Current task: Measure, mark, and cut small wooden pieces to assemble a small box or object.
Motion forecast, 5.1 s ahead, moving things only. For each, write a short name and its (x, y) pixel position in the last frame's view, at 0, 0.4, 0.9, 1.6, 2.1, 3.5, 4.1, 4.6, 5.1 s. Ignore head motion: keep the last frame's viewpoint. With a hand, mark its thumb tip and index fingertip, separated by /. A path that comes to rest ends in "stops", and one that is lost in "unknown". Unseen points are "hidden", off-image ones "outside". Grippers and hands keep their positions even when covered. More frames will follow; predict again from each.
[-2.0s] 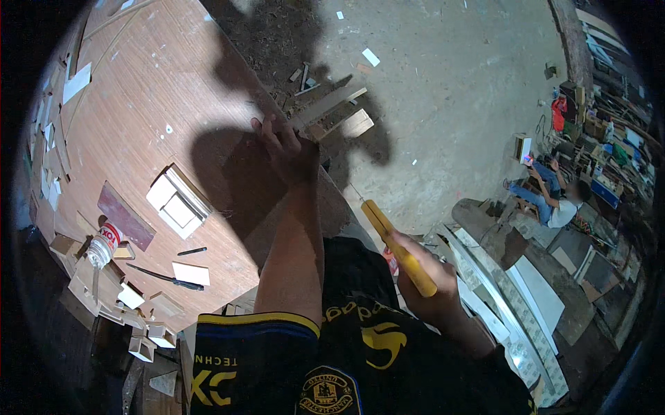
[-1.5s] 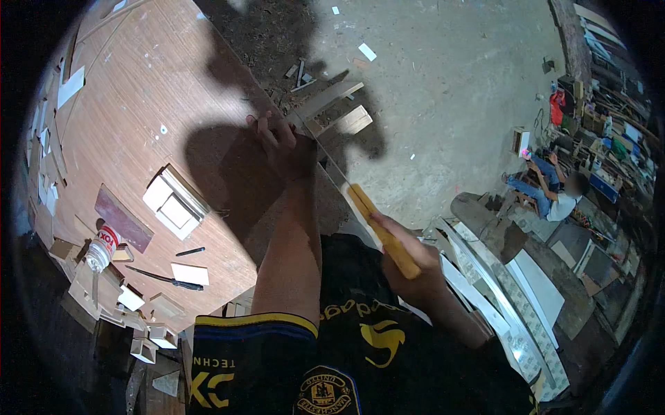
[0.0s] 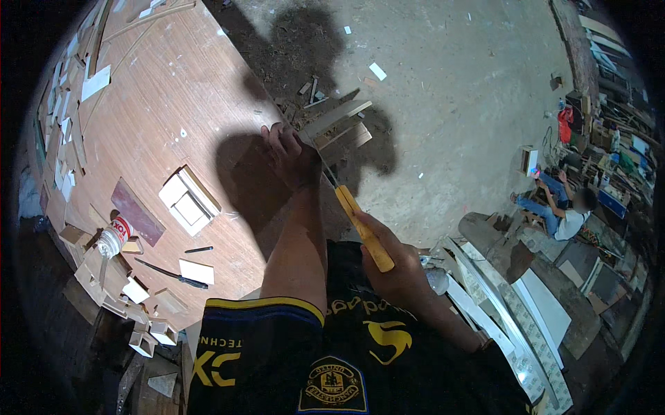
hand saw with yellow handle: (340, 188) (344, 180) (345, 198) (347, 187) (348, 191) (349, 179) (338, 177) (330, 178) (337, 188)
left hand: (296, 135)/(289, 131) (307, 135)/(294, 133) (303, 136)/(290, 133) (314, 133)/(294, 127) (304, 136)/(292, 125) (326, 135)/(308, 136) (298, 134)/(288, 132) (290, 136)/(285, 140) (293, 135)/(287, 142)
right hand: (363, 254)/(362, 214) (367, 250)/(363, 205) (372, 262)/(367, 213) (379, 258)/(375, 209) (381, 261)/(369, 219) (382, 246)/(368, 208) (362, 238)/(356, 199) (357, 240)/(349, 197) (366, 255)/(358, 210)

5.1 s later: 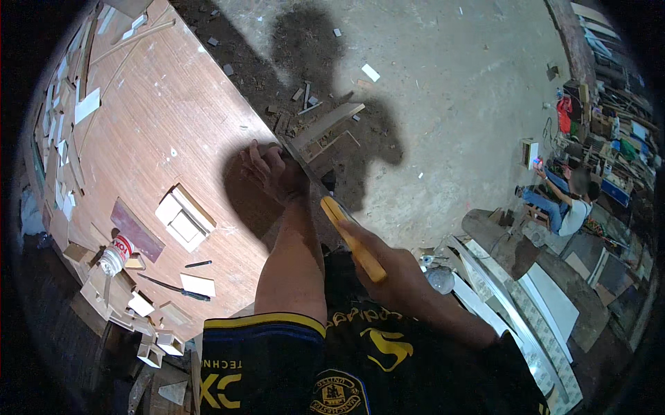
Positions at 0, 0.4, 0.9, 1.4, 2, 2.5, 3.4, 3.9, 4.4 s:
hand saw with yellow handle: (325, 200) (340, 208) (335, 211) (335, 209) (321, 177) (343, 205) (343, 206) (352, 210) (349, 212)
left hand: (284, 144)/(278, 150) (288, 141)/(280, 152) (291, 142)/(284, 148) (290, 144)/(282, 147) (304, 143)/(276, 132) (299, 142)/(278, 133) (295, 143)/(278, 135) (292, 147)/(276, 134) (303, 143)/(276, 133)
right hand: (359, 267)/(348, 222) (374, 272)/(363, 224) (376, 285)/(359, 230) (370, 282)/(358, 233) (357, 247)/(346, 206) (377, 270)/(363, 230) (382, 274)/(368, 222) (390, 277)/(376, 227) (380, 281)/(370, 227)

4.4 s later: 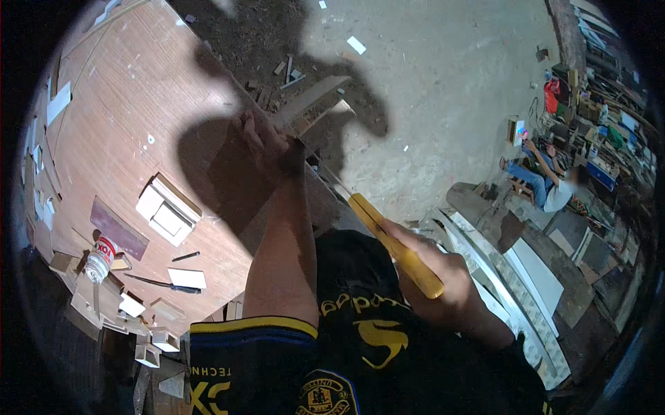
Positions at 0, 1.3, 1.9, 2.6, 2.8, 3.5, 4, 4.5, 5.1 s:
hand saw with yellow handle: (353, 198) (343, 185) (333, 175) (339, 185) (366, 211) (364, 214) (339, 184) stops
left hand: (290, 119)/(259, 111) (288, 115)/(263, 110) (287, 118)/(259, 109) (278, 119)/(262, 116) (277, 119)/(262, 117) (265, 123)/(266, 126) (303, 122)/(268, 127) (273, 122)/(267, 126) (270, 120)/(265, 122)
right hand: (388, 269)/(380, 216) (382, 262)/(373, 205) (383, 247)/(367, 200) (378, 264)/(372, 201) (399, 287)/(396, 221) (404, 306)/(398, 235) (378, 270)/(361, 208) (372, 260)/(355, 198) (372, 252)/(355, 188)

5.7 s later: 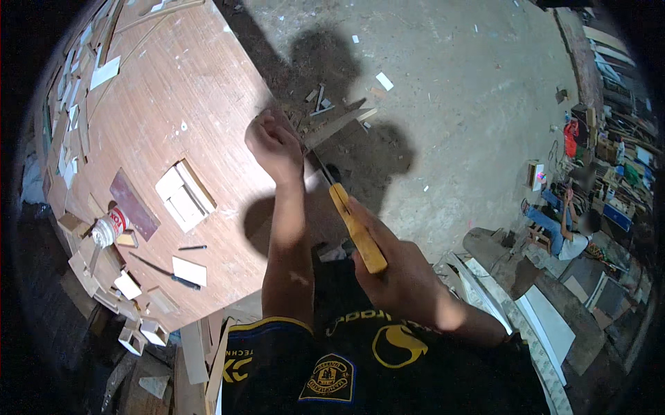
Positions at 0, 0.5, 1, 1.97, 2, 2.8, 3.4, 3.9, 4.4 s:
hand saw with yellow handle: (336, 189) (327, 193) (329, 188) (320, 198) (321, 199) (315, 186) (311, 185) (336, 212) (342, 221)
left hand: (271, 121)/(268, 111) (320, 106)/(322, 97) (320, 179)/(303, 138) (309, 170)/(302, 144) (309, 170)/(302, 144) (310, 172)/(303, 146) (307, 139)/(282, 139) (314, 140)/(297, 148) (314, 144)/(294, 145)
right hand: (358, 260)/(354, 196) (358, 272)/(353, 208) (354, 266)/(350, 204) (353, 269)/(341, 220) (353, 270)/(342, 220) (337, 253)/(330, 201) (336, 251)/(327, 202) (380, 305)/(366, 237) (378, 308)/(361, 251)

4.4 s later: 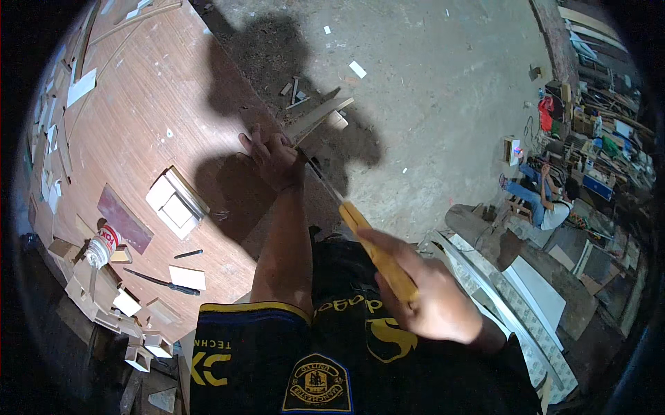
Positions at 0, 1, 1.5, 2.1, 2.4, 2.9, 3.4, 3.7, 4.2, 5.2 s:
hand saw with yellow handle: (346, 207) (348, 191) (331, 182) (330, 191) (324, 183) (334, 188) (339, 213) (324, 199) (332, 187) (354, 199)
small pencil-marked plywood strip: (324, 131) (322, 131) (327, 139) (335, 145) (337, 145) (337, 144) (342, 145) (333, 147) (344, 144) (344, 149)
left hand: (304, 137)/(283, 139) (314, 126)/(308, 120) (345, 129)/(325, 132) (349, 129)/(334, 129) (347, 129)/(340, 128) (345, 129)/(338, 128) (352, 127)/(340, 127) (351, 130)/(337, 128) (357, 129)/(338, 127) (357, 126)/(344, 126)
right hand: (385, 283)/(366, 232) (358, 304)/(342, 230) (368, 301)/(357, 236) (400, 315)/(374, 259) (398, 303)/(365, 238) (390, 292)/(395, 240) (392, 322)/(373, 293) (394, 330)/(356, 255) (376, 311)/(364, 251) (401, 308)/(399, 246)

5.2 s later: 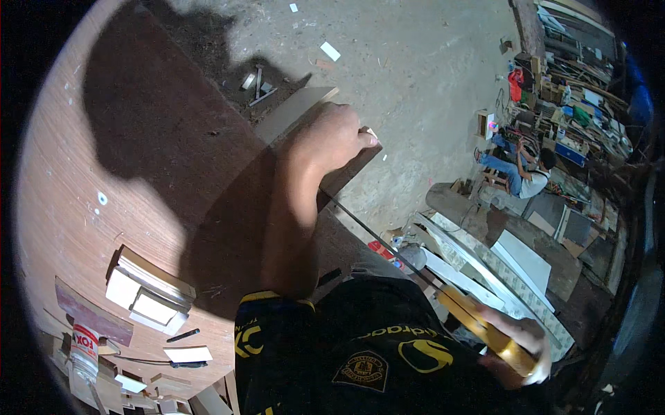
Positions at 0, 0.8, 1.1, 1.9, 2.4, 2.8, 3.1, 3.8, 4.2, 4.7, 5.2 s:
hand saw with yellow handle: (424, 278) (406, 277) (442, 279) (455, 254) (504, 273) (239, 178) (145, 138) (123, 146) stops
small pencil-marked plywood strip: (351, 166) (350, 160) (356, 154) (334, 130) (192, 267) (254, 301) (267, 271) (234, 317) (271, 212) (258, 334) (259, 327)
brown rectangular plywood piece: (170, 385) (170, 385) (170, 385) (170, 385) (170, 385) (170, 385) (170, 385) (170, 385) (170, 385) (164, 376) (192, 366)
left hand: (371, 138)/(349, 137) (353, 139)/(346, 136) (369, 133)/(348, 130) (344, 95)/(324, 99) (170, 281)/(152, 261) (249, 314)/(237, 306) (265, 289)/(257, 286) (235, 320)/(229, 311) (189, 347)/(184, 344) (167, 354)/(158, 365) (197, 322)/(188, 319)
right hand: (475, 370)/(476, 319) (456, 368)/(476, 324) (504, 375)/(511, 319) (476, 308)/(480, 262) (458, 282)/(483, 258) (305, 200)/(271, 208) (213, 176)/(178, 182) (260, 197)/(232, 189) (283, 229)/(265, 201) (260, 344)/(235, 324) (259, 336)/(258, 317)

